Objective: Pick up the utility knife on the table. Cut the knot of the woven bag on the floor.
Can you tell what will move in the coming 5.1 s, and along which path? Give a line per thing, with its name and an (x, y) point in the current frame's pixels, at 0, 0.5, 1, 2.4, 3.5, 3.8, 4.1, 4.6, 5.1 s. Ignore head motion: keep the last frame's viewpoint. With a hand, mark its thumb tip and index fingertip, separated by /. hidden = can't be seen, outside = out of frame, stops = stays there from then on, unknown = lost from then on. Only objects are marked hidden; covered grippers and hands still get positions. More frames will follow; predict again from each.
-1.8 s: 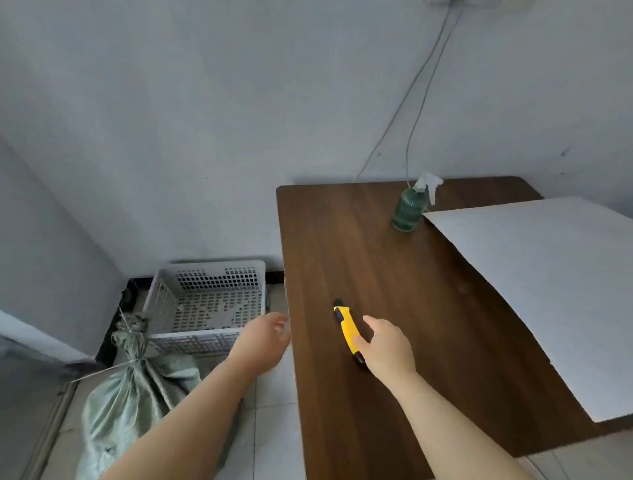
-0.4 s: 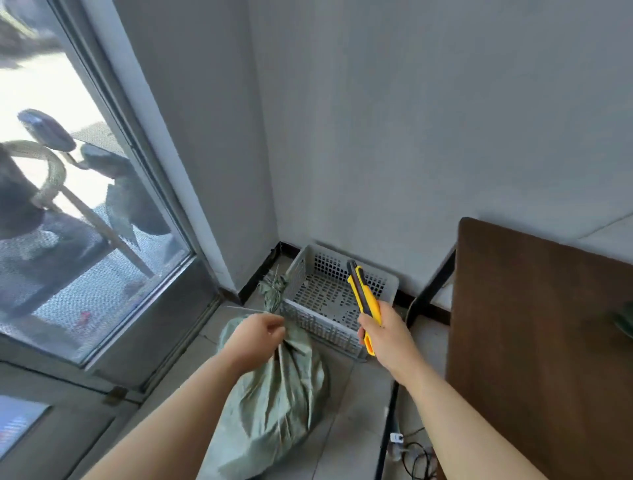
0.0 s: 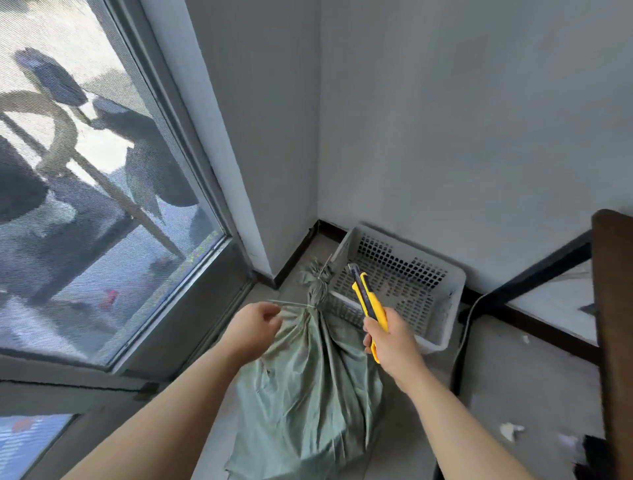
yellow utility knife: (371, 308) (345, 310) (351, 313) (349, 327) (346, 330) (344, 333) stops
green woven bag: (309, 396) (309, 396) (326, 374) (325, 381) (325, 382) (324, 382) (323, 384) (322, 379) (322, 378)
left hand: (280, 320)/(284, 323) (301, 314)/(299, 319) (320, 316)/(312, 313) (315, 318)/(314, 320) (312, 313)/(313, 318) (313, 314)/(311, 320) (312, 317)/(312, 317) (309, 304)/(318, 309) (315, 302)/(321, 306)
right hand: (368, 320)/(364, 321) (343, 316)/(342, 314) (349, 318)/(348, 321) (345, 331)/(346, 321) (342, 331)/(349, 320) (339, 336)/(347, 330) stops

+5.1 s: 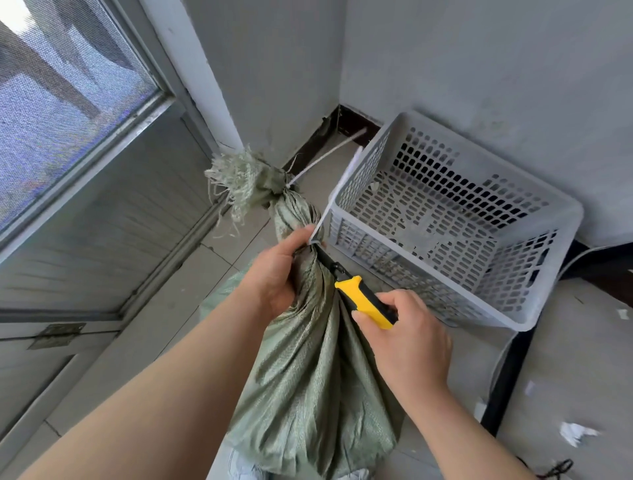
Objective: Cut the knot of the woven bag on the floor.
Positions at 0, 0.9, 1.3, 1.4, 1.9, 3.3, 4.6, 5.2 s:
yellow utility knife: (366, 302) (370, 296) (388, 259) (377, 207) (393, 260) (413, 234) (405, 231) (426, 242)
green woven bag: (315, 374) (312, 371) (325, 386) (330, 389) (315, 377) (320, 366) (326, 383) (325, 374)
left hand: (316, 230)/(327, 240) (294, 234)/(302, 232) (321, 286)/(325, 291) (310, 317)/(326, 331) (311, 242)/(301, 245) (301, 222)/(323, 180) (348, 257)/(370, 211) (349, 234)/(341, 199)
right hand: (355, 310)/(376, 302) (361, 305)/(378, 287) (368, 262)/(383, 278) (379, 215)/(396, 243) (383, 262)/(405, 291) (397, 231)/(404, 253) (361, 215)/(376, 222) (411, 239)/(412, 245)

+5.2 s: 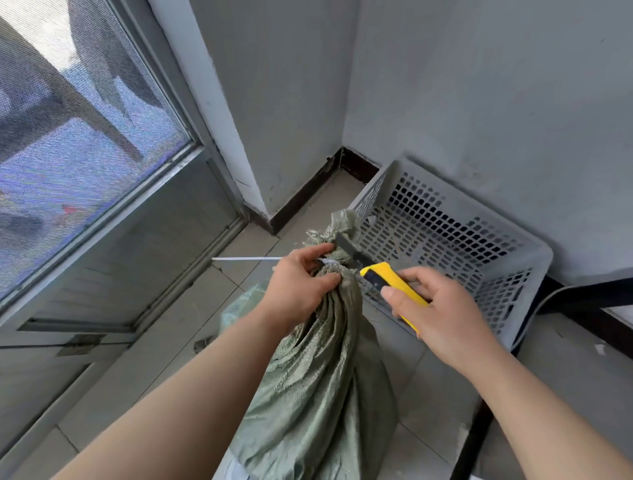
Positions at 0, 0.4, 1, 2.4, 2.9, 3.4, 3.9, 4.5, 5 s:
yellow utility knife: (394, 288) (401, 307) (402, 311) (390, 311) (387, 323) (377, 309) (384, 308) (381, 299) (382, 291)
green woven bag: (316, 386) (320, 387) (322, 390) (320, 394) (320, 400) (319, 396) (320, 393) stops
left hand: (340, 274)/(336, 246) (342, 276)/(336, 241) (345, 280)/(342, 244) (341, 266)/(340, 237) (339, 270)/(327, 269) (330, 267)/(326, 262) (329, 263)/(320, 258) (327, 262)/(322, 258) (332, 259)/(331, 241)
right hand: (382, 287)/(385, 288) (390, 311)/(394, 305) (391, 314)/(394, 312) (378, 319)/(397, 299) (376, 326)/(393, 307) (366, 305)/(370, 307) (378, 315)/(396, 295) (369, 297)/(378, 297) (370, 302)/(386, 282)

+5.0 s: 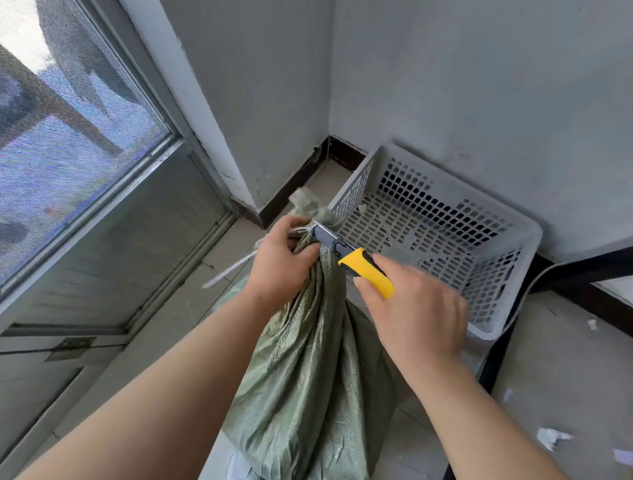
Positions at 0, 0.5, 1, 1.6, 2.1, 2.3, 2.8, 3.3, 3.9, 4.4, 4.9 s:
yellow utility knife: (367, 272) (355, 269) (367, 269) (364, 271) (366, 269) (368, 277) (372, 269) (380, 271) (357, 272) (391, 234) (378, 281)
green woven bag: (309, 374) (315, 376) (314, 373) (317, 375) (315, 381) (320, 382) (313, 377) (311, 376) (317, 384) (312, 382) (303, 374)
left hand: (317, 243)/(314, 225) (305, 241)/(304, 256) (308, 245)/(300, 247) (311, 244)/(307, 250) (311, 250)/(306, 257) (319, 250)/(314, 260) (306, 244)/(301, 248) (321, 246)/(309, 243) (315, 243)/(314, 252) (329, 266)/(328, 256) (294, 256)/(281, 210)
right hand: (356, 284)/(371, 263) (344, 265)/(360, 284) (361, 285)/(377, 267) (357, 267)/(371, 284) (355, 275)/(370, 266) (357, 271)/(369, 265) (369, 294)/(385, 274) (370, 264)/(382, 247) (350, 269)/(355, 275) (383, 230)/(388, 247) (345, 277)/(363, 280)

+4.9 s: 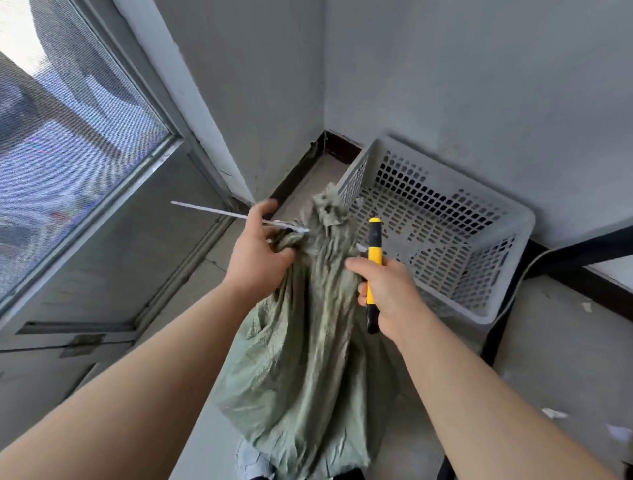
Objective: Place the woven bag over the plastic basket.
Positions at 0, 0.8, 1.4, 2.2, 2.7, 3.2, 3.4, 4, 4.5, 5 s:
yellow utility knife: (374, 269) (388, 280) (354, 344) (501, 256) (454, 296) (418, 385) (403, 400) (401, 418) (438, 398) (626, 337)
green woven bag: (307, 361) (310, 353) (298, 354) (373, 302) (337, 321) (337, 321) (337, 321) (333, 317) (335, 323) (387, 345)
left hand: (294, 248)/(280, 205) (268, 314)/(264, 311) (263, 326)/(259, 332) (384, 215)/(375, 199) (346, 245)/(341, 220) (300, 329)/(293, 313) (292, 348)/(287, 334) (285, 404)/(263, 378) (274, 346)/(270, 349) (336, 227)/(329, 229)
right hand: (343, 266)/(360, 269) (366, 267)/(371, 269) (333, 347)/(343, 344) (469, 247)/(488, 252) (424, 287)/(436, 290) (400, 368)/(405, 377) (391, 382)/(398, 393) (377, 412)/(393, 413) (422, 391)/(424, 394) (581, 328)/(592, 329)

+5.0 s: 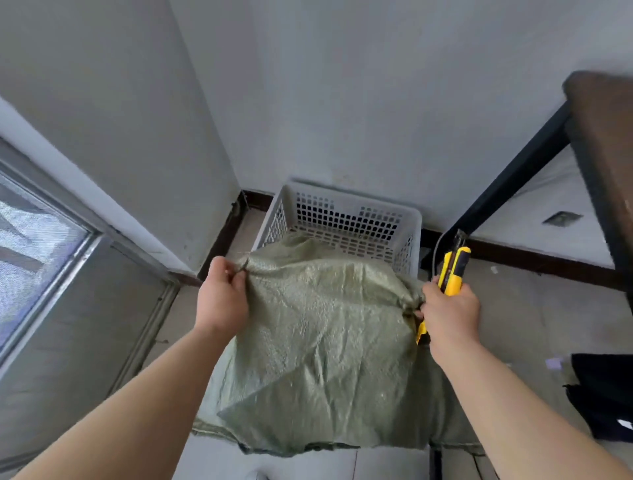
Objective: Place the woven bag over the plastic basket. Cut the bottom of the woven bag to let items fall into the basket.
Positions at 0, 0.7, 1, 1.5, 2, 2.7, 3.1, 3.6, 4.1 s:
yellow utility knife: (449, 279) (460, 152) (444, 150) (437, 203) (404, 223) (422, 179) (411, 176) (408, 217) (413, 213)
green woven bag: (321, 351) (331, 256) (338, 245) (336, 266) (332, 273) (318, 257) (327, 257) (331, 249) (333, 239)
left hand: (240, 267)/(237, 271) (258, 126)/(269, 123) (288, 132)/(292, 139) (323, 182)/(286, 149) (321, 186)/(283, 154) (286, 211)/(286, 179) (255, 174)/(255, 180) (256, 162)/(257, 167) (306, 208)/(298, 172)
right hand: (427, 284)/(429, 281) (436, 160)/(440, 155) (429, 155)/(427, 158) (414, 203)/(422, 203) (372, 244)/(387, 233) (394, 199)/(406, 187) (396, 197)/(402, 189) (386, 247)/(403, 237) (399, 230)/(404, 225)

